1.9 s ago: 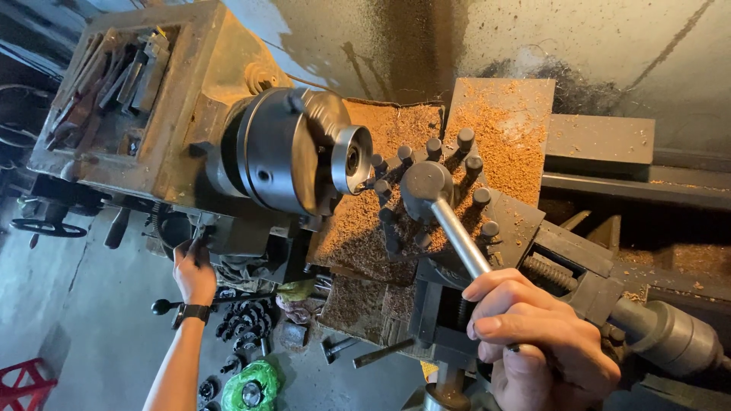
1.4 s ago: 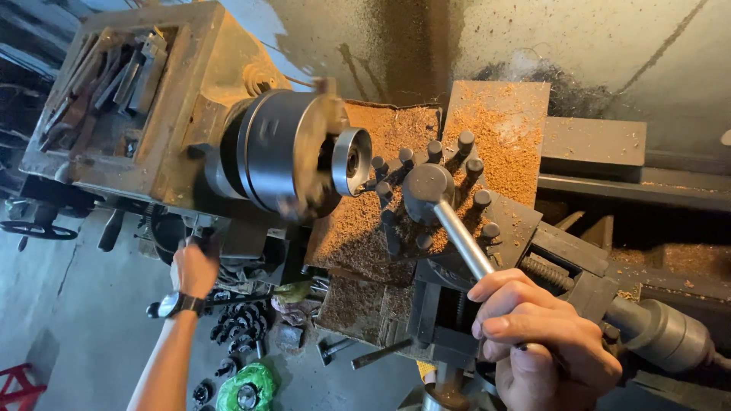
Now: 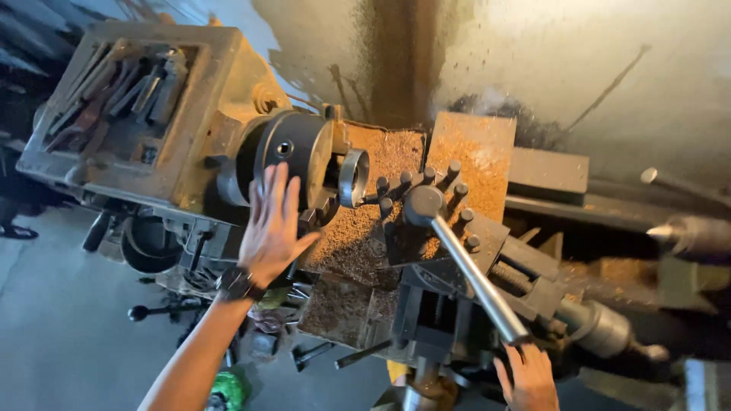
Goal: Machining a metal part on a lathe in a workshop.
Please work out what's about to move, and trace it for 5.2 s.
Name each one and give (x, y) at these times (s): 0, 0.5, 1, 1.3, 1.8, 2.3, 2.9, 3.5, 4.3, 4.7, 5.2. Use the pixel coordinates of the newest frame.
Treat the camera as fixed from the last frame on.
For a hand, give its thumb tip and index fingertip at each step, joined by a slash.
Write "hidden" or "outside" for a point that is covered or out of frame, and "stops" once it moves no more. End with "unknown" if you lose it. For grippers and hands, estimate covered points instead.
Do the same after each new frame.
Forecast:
round steel lathe chuck: (292, 163) (258, 153) (248, 140) (329, 177) (335, 183) (342, 193) (285, 167) (285, 167) (285, 167) (285, 167) (283, 157)
small lathe switch lever: (199, 248) (199, 248) (199, 248) (199, 248) (199, 248) (199, 248) (199, 251) (183, 250) (175, 246) (187, 247) (201, 249)
short rusty hollow metal cylinder: (520, 348) (531, 357) (309, 324) (296, 103) (269, 90) (245, 132) (289, 343) (313, 366) (317, 369) (319, 366) (347, 357)
left hand: (316, 234)/(287, 178) (316, 193)/(300, 126) (307, 231)/(310, 218) (313, 218)/(333, 208) (310, 218)/(341, 206) (318, 232)/(337, 220) (209, 257)/(196, 249) (189, 257)/(192, 241) (189, 238)/(180, 241) (237, 209)/(225, 192) (304, 155)/(297, 155)
right hand: (496, 358)/(503, 336) (527, 375)/(535, 352) (285, 328)/(297, 309) (274, 123)/(281, 114) (252, 97)/(260, 89) (219, 147)/(229, 138) (296, 310)/(287, 307) (310, 338)/(304, 332) (312, 339)/(307, 333) (312, 341)/(311, 333) (325, 356)/(344, 329)

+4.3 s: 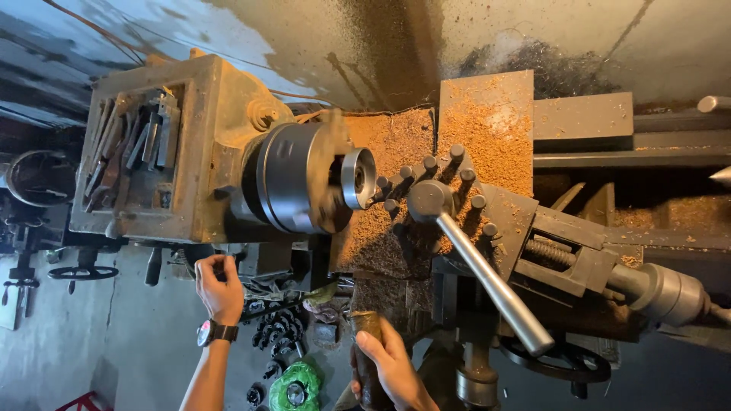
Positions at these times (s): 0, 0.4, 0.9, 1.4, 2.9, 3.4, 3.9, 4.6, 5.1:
round steel lathe chuck: (299, 177) (299, 177) (296, 166) (272, 176) stops
small lathe switch lever: (222, 265) (232, 264) (245, 262) (245, 262) (245, 262) (229, 265) (218, 266) (214, 270) (221, 266)
short rusty hollow metal cylinder: (369, 358) (371, 355) (397, 340) (323, 248) (308, 275) (347, 346) (361, 348) stops
left hand: (231, 257)/(224, 261) (265, 225)/(250, 212) (313, 162)/(306, 163) (316, 242)/(306, 228) (311, 253)/(317, 251) (231, 267)/(226, 279) (225, 270)/(221, 258) (220, 264)/(214, 265) (227, 241)/(223, 239)
right hand: (359, 333)/(354, 326) (359, 334)/(357, 325) (376, 342)/(390, 314) (294, 259)/(317, 243) (287, 289)/(294, 284) (319, 354)/(333, 347) (333, 356)/(347, 352) stops

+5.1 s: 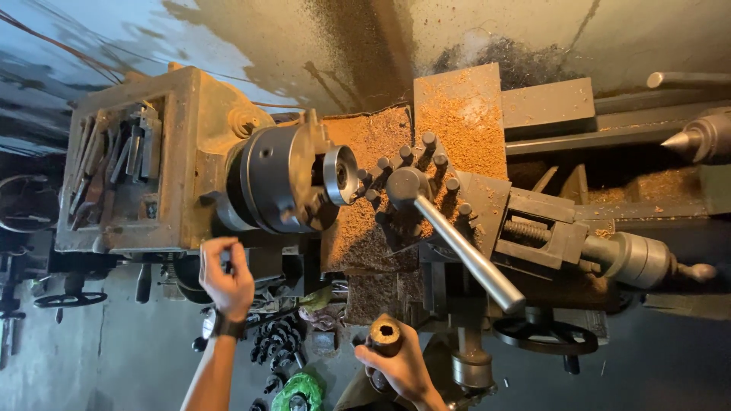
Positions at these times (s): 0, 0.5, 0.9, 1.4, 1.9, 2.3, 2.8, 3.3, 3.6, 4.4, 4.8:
round steel lathe chuck: (283, 178) (291, 172) (275, 162) (314, 174) (332, 176) (326, 180) (275, 175) stops
short rusty hollow metal cylinder: (383, 341) (406, 355) (380, 352) (336, 267) (227, 122) (222, 118) (302, 255) (352, 338) (367, 345) (370, 353) (374, 349)
left hand: (237, 241)/(233, 239) (317, 102)/(309, 99) (308, 171)/(296, 164) (337, 245)/(325, 228) (332, 203)/(344, 197) (332, 209)/(352, 203) (334, 248)/(342, 234) (224, 271)/(215, 279) (225, 264)/(225, 283) (233, 274)/(223, 266) (255, 246)/(241, 233)
right hand: (357, 352)/(370, 346) (377, 365)/(393, 358) (356, 365)/(368, 357) (328, 259)/(320, 259) (220, 134)/(222, 128) (217, 136)/(218, 129) (280, 268)/(292, 261) (357, 302)/(346, 313) (372, 311)/(358, 311) (371, 317)/(360, 317) (372, 317)/(365, 320)

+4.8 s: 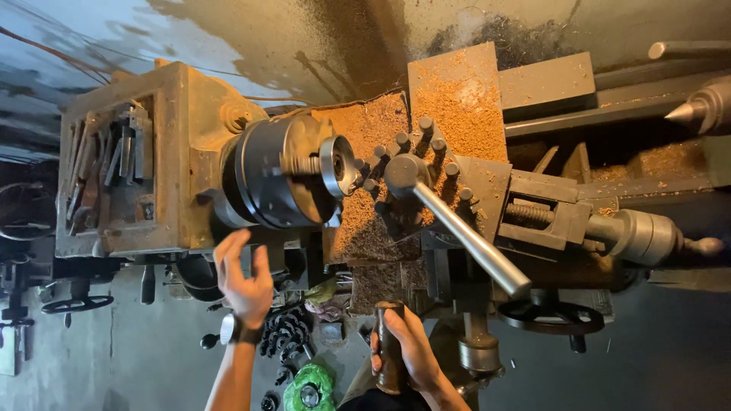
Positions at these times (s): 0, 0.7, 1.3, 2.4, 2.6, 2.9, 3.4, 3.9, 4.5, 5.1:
round steel lathe chuck: (283, 171) (255, 165) (361, 171) (256, 165) stops
small lathe switch lever: (230, 264) (230, 264) (230, 264) (230, 264) (221, 262) (225, 264) (218, 266) (218, 269) (238, 265) (259, 260)
short rusty hollow metal cylinder: (391, 347) (355, 279) (213, 109) (309, 295) (333, 317) (358, 325) (356, 329) (360, 331) (502, 272) (584, 253)
left hand: (260, 245)/(244, 232) (303, 214)/(280, 181) (345, 206)/(351, 206) (242, 257)/(237, 261) (227, 266)/(223, 279) (231, 258)/(229, 276) (226, 270)/(219, 260) (230, 269)/(222, 264) (351, 319)/(349, 305) (405, 269)/(404, 273)
right hand: (387, 313)/(379, 317) (338, 288)/(352, 274) (213, 127)/(219, 118) (300, 297)/(312, 288) (315, 323)/(327, 312) (335, 330)/(348, 322) (334, 334)/(346, 325) (337, 336)/(350, 327) (497, 290)/(496, 261) (559, 301)/(565, 272)

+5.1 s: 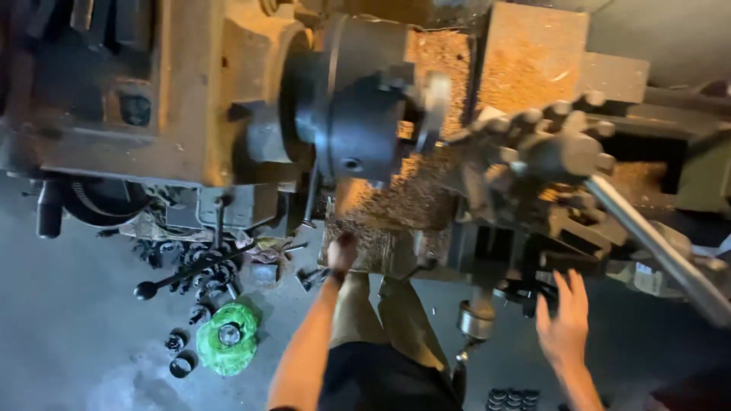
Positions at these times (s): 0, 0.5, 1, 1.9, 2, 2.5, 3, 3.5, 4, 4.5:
round steel lathe chuck: (363, 100) (363, 100) (363, 100) (267, 90) (269, 92) (258, 108) (294, 109) (301, 104) (310, 100) (314, 93)
steel chuck key: hidden (345, 220) (287, 205) (275, 145) (267, 190) (310, 164) (263, 51) (283, 195) outside outside
left hand: (357, 234)/(354, 238) (341, 252)/(344, 249) (262, 244)/(256, 233) (295, 132)/(276, 98) (296, 157)/(278, 118) (298, 214)/(277, 187) (295, 114)/(268, 75) (319, 212)/(311, 192) (298, 128)/(260, 84) (300, 62)/(266, 8)
right hand: (541, 302)/(558, 279) (454, 352)/(455, 341) (265, 206)/(268, 201) (240, 132)/(247, 133) (245, 179)/(247, 177) (269, 166)/(260, 180) (244, 58)/(262, 73) (244, 238)/(240, 235) outside outside/(260, 9)

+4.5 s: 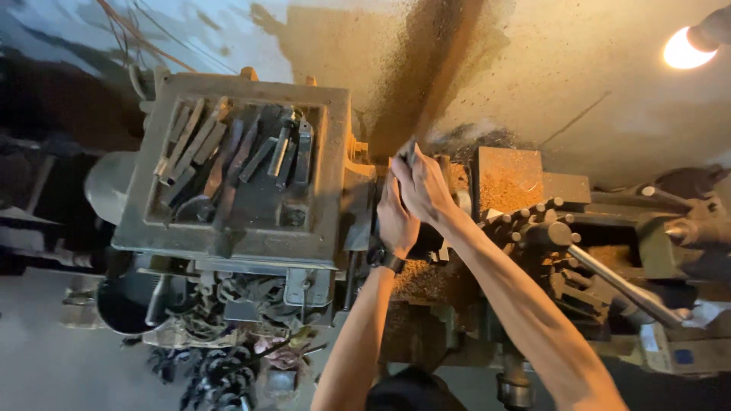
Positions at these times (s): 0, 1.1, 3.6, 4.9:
round steel lathe chuck: (420, 211) (439, 229) stops
steel chuck key: (409, 158) (388, 328) hidden hidden
cross-slide crank with steel dial: (514, 394) (514, 394) outside outside
black carriage handwheel: (578, 361) (578, 361) (507, 385) (496, 388)
left hand: (415, 194)/(394, 166) (406, 321)/(401, 312) outside outside
right hand: (395, 164)/(402, 168) outside/(493, 408) outside (520, 386)/(514, 386)

